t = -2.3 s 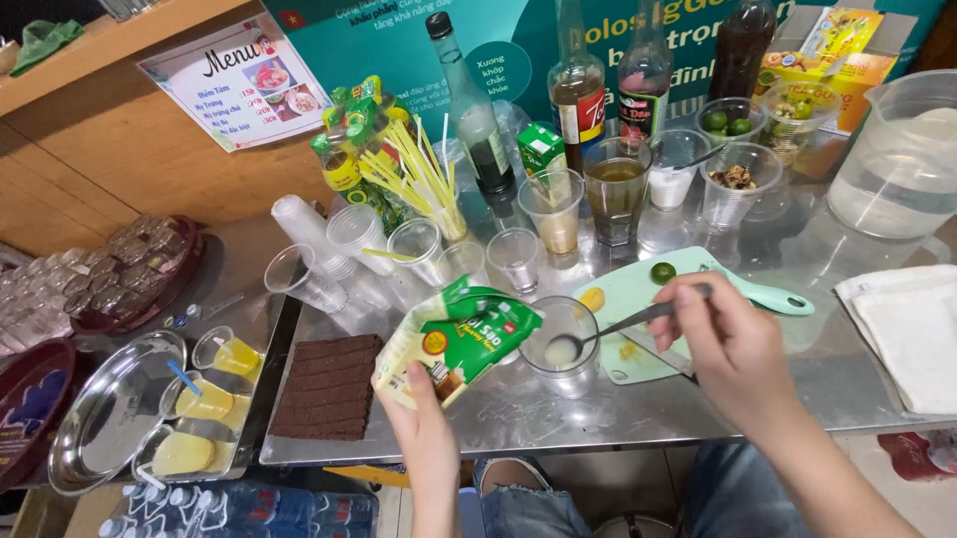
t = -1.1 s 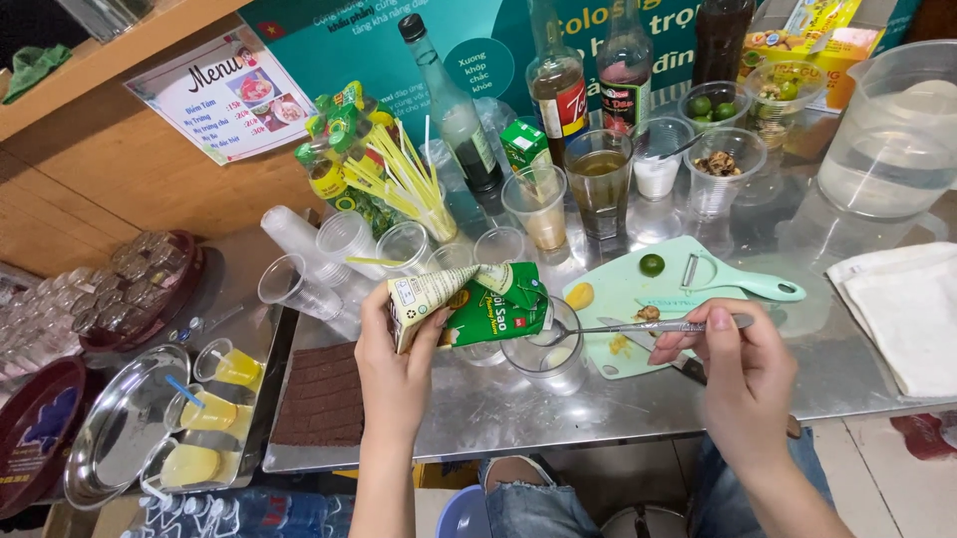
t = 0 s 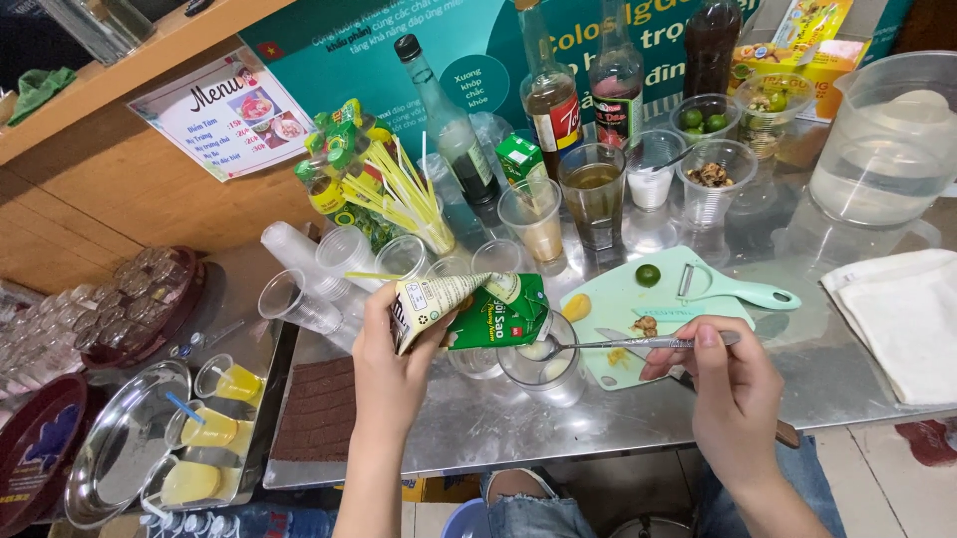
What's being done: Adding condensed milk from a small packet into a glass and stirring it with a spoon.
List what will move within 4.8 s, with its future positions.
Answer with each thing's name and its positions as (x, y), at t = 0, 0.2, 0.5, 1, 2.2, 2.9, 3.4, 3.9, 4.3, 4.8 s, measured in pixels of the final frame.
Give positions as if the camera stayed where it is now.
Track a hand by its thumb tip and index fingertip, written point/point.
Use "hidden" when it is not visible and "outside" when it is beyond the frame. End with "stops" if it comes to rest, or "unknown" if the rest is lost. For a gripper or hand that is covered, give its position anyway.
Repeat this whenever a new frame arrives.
green and cream condensed milk carton: (474, 311) (474, 308) (472, 305) (466, 300) (457, 283) (445, 286) (435, 350) (430, 374) (476, 417) (453, 110)
metal spoon: (628, 344) (628, 343) (628, 343) (626, 343) (628, 343) (627, 344) (573, 341) (575, 354) stops
left hand: (443, 323)/(407, 287) (443, 326)/(404, 282) (439, 323)/(403, 284) (439, 314)/(400, 273) (424, 293)/(381, 252) (409, 295)/(377, 267) (399, 374)/(401, 357) (411, 392)/(438, 364) (460, 402)/(514, 411) (409, 402)/(416, 394)
right hand: (706, 331)/(681, 341) (707, 332)/(678, 342) (707, 332)/(679, 343) (707, 331)/(679, 343) (705, 331)/(677, 342) (703, 330)/(678, 341) (602, 344)/(582, 340) (553, 335)/(537, 292) (418, 447)/(443, 417) (441, 119)/(453, 77)

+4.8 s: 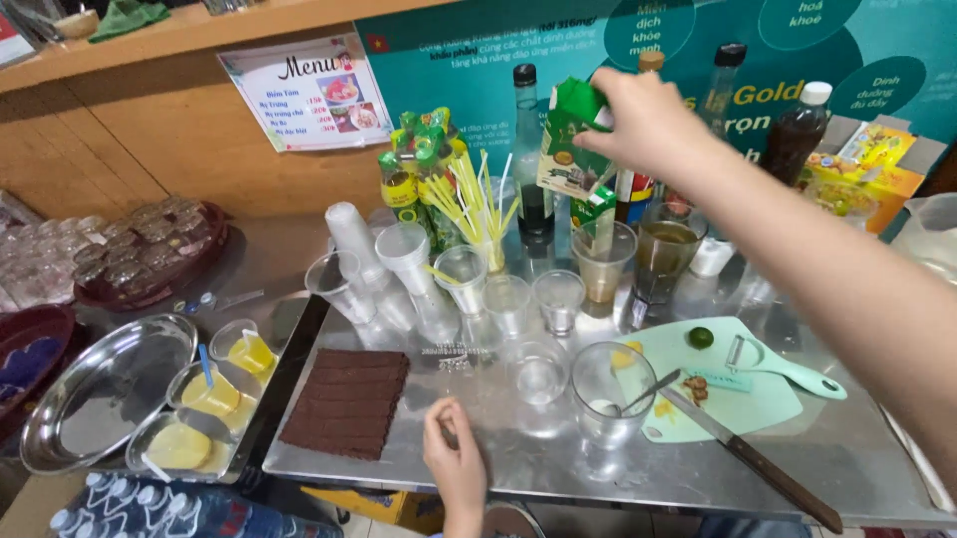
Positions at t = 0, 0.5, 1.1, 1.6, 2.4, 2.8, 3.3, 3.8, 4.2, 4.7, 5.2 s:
green and cream condensed milk carton: (576, 142) (544, 208) (534, 227) stops
metal spoon: (643, 396) (643, 396) (643, 396) (643, 396) (648, 449) (663, 461) (649, 444) (661, 429) (635, 441) (659, 435) (634, 443)
clear drinking glass with printed markings: (612, 392) (612, 392) (612, 392) (612, 392) (636, 448) (657, 451) (656, 439) (653, 435) (645, 431) (651, 440) (644, 428)
left hand: (455, 411)/(459, 404) (460, 414)/(457, 403) (461, 418)/(465, 410) (507, 432)/(461, 421) (664, 494)/(620, 397) (681, 492)/(644, 399) (676, 481)/(643, 389) (678, 480)/(640, 386) (679, 466)/(629, 383) (685, 486)/(637, 392) (684, 472)/(623, 380)
right hand: (573, 147)/(595, 112) (538, 201)/(544, 181) (522, 217)/(542, 197) (673, 394)/(667, 326) (693, 487)/(667, 476) (707, 480)/(678, 456) (700, 472)/(674, 458) (709, 453)/(684, 447) (680, 470)/(658, 447) (688, 452)/(666, 431) (679, 467)/(655, 464)

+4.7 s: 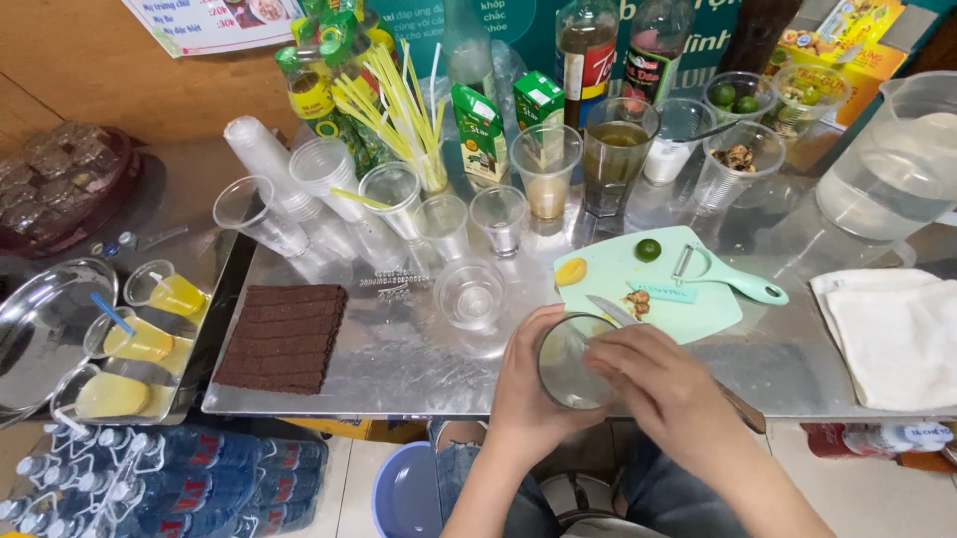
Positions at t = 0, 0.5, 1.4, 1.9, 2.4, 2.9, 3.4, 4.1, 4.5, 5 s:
metal spoon: (588, 356) (564, 363) (576, 355) (586, 339) (564, 347) (566, 355) (578, 335) (561, 351) (579, 348) (566, 356)
clear drinking glass with printed markings: (579, 362) (573, 349) (578, 354) (577, 350) (579, 350) (579, 350) (577, 349) (578, 342) (576, 343) (583, 348)
left hand: (606, 406)/(560, 315) (604, 394)/(546, 303) (600, 398)/(553, 310) (597, 398)/(548, 308) (598, 393)/(549, 308) (595, 396)/(546, 310) (598, 393)/(547, 308) (597, 383)/(540, 297) (597, 384)/(543, 304) (595, 393)/(550, 311)
right hand: (607, 374)/(587, 354) (599, 389)/(577, 387) (606, 377)/(589, 367) (596, 358)/(586, 343) (587, 355)/(572, 356) (592, 364)/(579, 362) (603, 346)/(594, 343) (581, 359)/(572, 356) (589, 354)/(574, 352) (586, 368)/(574, 367)

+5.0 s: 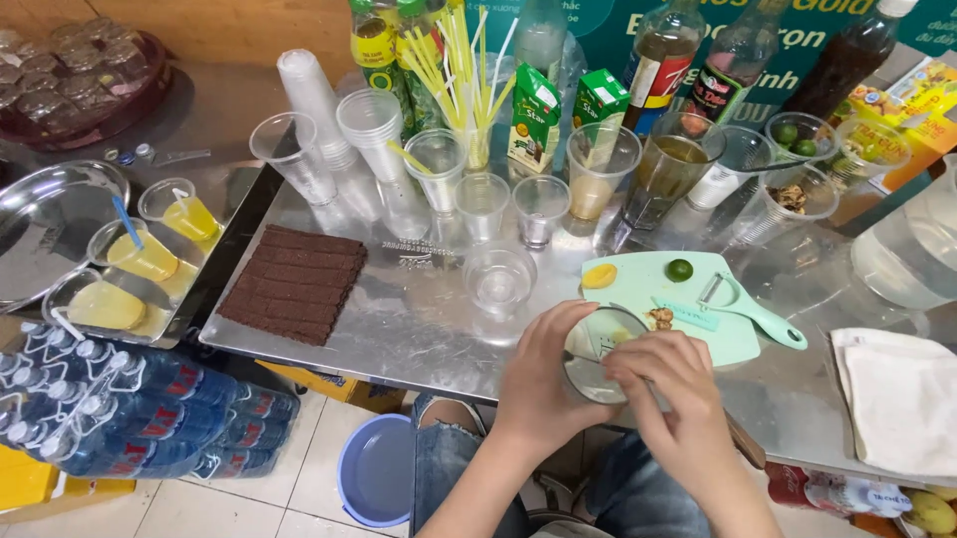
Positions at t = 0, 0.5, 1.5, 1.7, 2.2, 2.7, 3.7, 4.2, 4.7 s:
metal spoon: (589, 359) (608, 367) (606, 338) (606, 348) (616, 342) (599, 339) (611, 333) stops
clear drinking glass with printed markings: (606, 354) (602, 355) (606, 359) (606, 358) (603, 354) (601, 350) (583, 320) stops
left hand: (618, 400)/(592, 311) (612, 408)/(587, 310) (620, 409)/(595, 314) (621, 404)/(595, 313) (619, 404)/(590, 310) (619, 399)/(587, 304) (615, 367)/(577, 244) stops
right hand: (619, 375)/(604, 371) (630, 375)/(616, 372) (632, 364)/(612, 357) (631, 365)/(609, 363) (639, 368)/(615, 359) (647, 357)/(622, 345) (617, 320)/(605, 327) (633, 326)/(619, 325) (638, 329)/(621, 331)

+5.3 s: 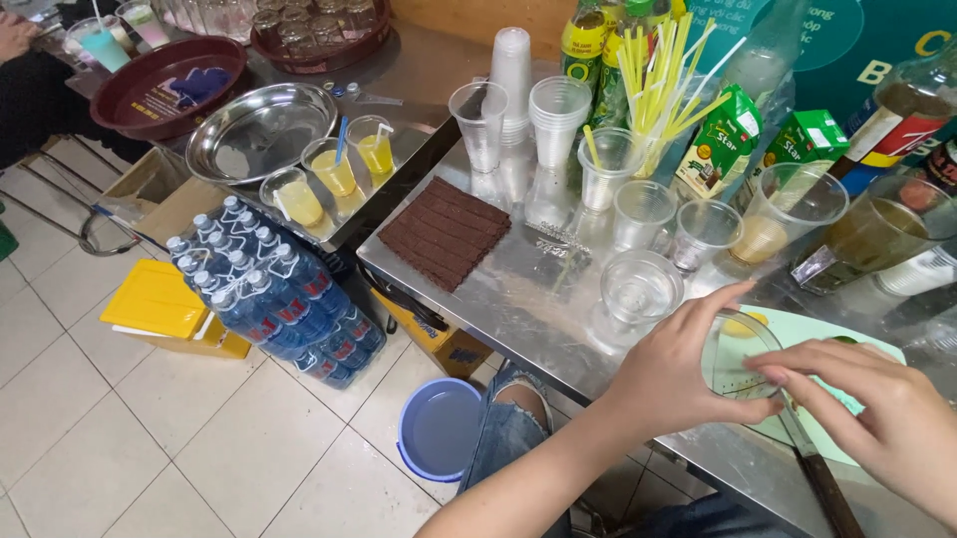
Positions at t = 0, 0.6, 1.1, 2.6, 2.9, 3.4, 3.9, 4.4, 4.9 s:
metal spoon: (752, 383) (737, 362) (743, 394) (764, 386) (764, 381) (765, 399) (753, 403) (741, 407) (752, 405)
clear drinking glass with printed markings: (743, 357) (741, 360) (747, 417) (744, 389) (744, 387) (752, 404) stops
left hand: (776, 404)/(757, 284) (779, 410)/(750, 291) (772, 476)/(770, 360) (770, 447)/(747, 318) (784, 446)/(743, 315) (785, 461)/(760, 337) (773, 462)/(761, 335) stops
right hand: (777, 379)/(750, 371) (779, 398)/(755, 376) (777, 441)/(745, 417) (788, 404)/(746, 408) (786, 404)/(756, 401) (771, 415)/(761, 415) (718, 420)/(753, 442) (758, 412)/(747, 408) (778, 418)/(755, 412)

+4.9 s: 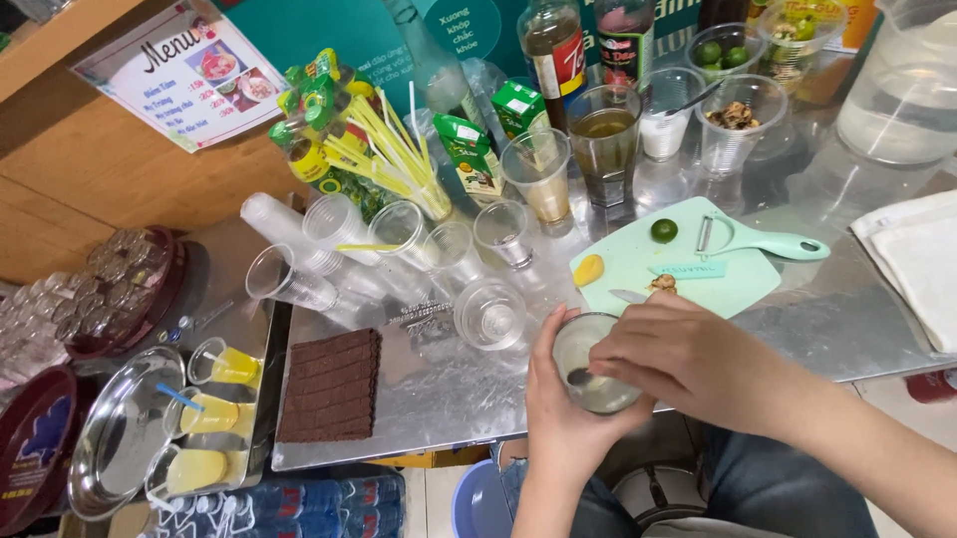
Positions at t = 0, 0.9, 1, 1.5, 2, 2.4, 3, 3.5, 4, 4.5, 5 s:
metal spoon: (586, 374) (598, 353) (595, 379) (606, 359) (636, 387) (638, 415) (622, 383) (635, 374) (612, 363) (623, 371) (608, 382)
clear drinking glass with printed markings: (597, 365) (592, 362) (593, 362) (598, 363) (630, 394) (640, 401) (633, 395) (629, 390) (621, 377) (634, 378) (629, 378)
left hand: (646, 397)/(563, 310) (645, 391)/(551, 308) (643, 392)/(554, 309) (652, 393)/(558, 309) (666, 429)/(615, 333) (672, 438)/(634, 340) (665, 434)/(621, 331) (663, 433)/(606, 328) (644, 417)/(595, 319) (628, 404)/(603, 323) (654, 407)/(601, 325)
right hand: (603, 374)/(597, 373) (627, 371)/(612, 360) (628, 373)/(612, 370) (637, 370)/(620, 362) (666, 411)/(645, 396) (675, 427)/(648, 419) (661, 420)/(638, 417) (658, 417)/(643, 398) (658, 404)/(641, 406) (625, 428)/(633, 419) (649, 424)/(619, 403)

